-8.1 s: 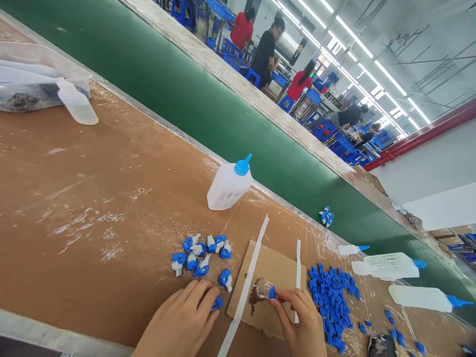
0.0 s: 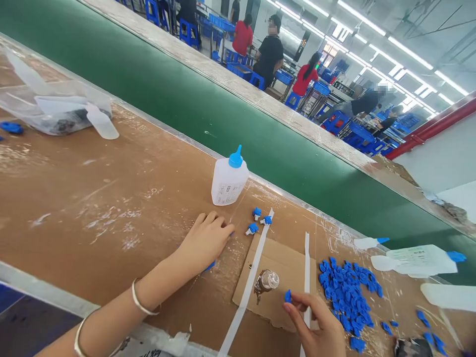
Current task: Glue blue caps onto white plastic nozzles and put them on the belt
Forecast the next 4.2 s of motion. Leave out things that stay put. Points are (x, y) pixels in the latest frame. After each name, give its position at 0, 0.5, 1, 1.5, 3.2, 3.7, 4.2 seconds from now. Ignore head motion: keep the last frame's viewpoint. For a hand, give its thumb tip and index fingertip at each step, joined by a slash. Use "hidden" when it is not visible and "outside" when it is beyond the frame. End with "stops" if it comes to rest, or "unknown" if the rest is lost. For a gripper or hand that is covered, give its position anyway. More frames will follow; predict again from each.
small blue cap: (288, 297) (275, 281) hidden hidden hidden hidden hidden
blue and white plastic nozzle: hidden (238, 245) (263, 297) (267, 297) (247, 220) stops
left hand: (226, 236)/(231, 235) (239, 251)/(246, 253) (268, 296)/(282, 292) (277, 304)/(280, 299) (217, 269)/(213, 269) unknown
right hand: (287, 303)/(288, 299) (274, 282)/(278, 290) unknown

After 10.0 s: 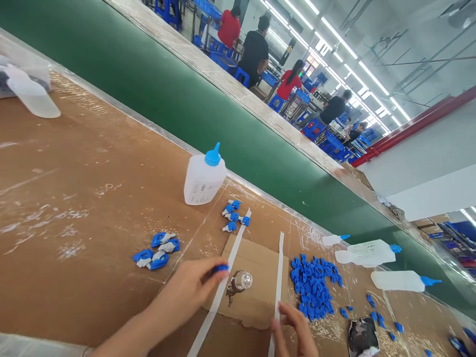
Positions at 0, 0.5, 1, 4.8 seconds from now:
blue and white plastic nozzle: (220, 269) (234, 231) (234, 231) hidden
left hand: (226, 272)/(230, 272) (203, 259)/(216, 248) (179, 248)/(185, 243) (232, 240)/(235, 233)

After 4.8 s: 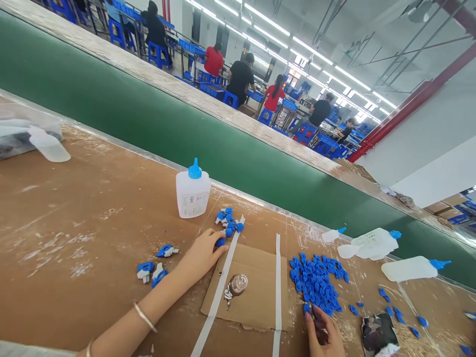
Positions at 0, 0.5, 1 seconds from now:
small blue cap: (306, 308) (281, 296) (248, 280)
blue and white plastic nozzle: (158, 276) (163, 269) (180, 289)
left hand: (225, 243)/(229, 238) (153, 267)/(167, 263) (165, 295)/(184, 289)

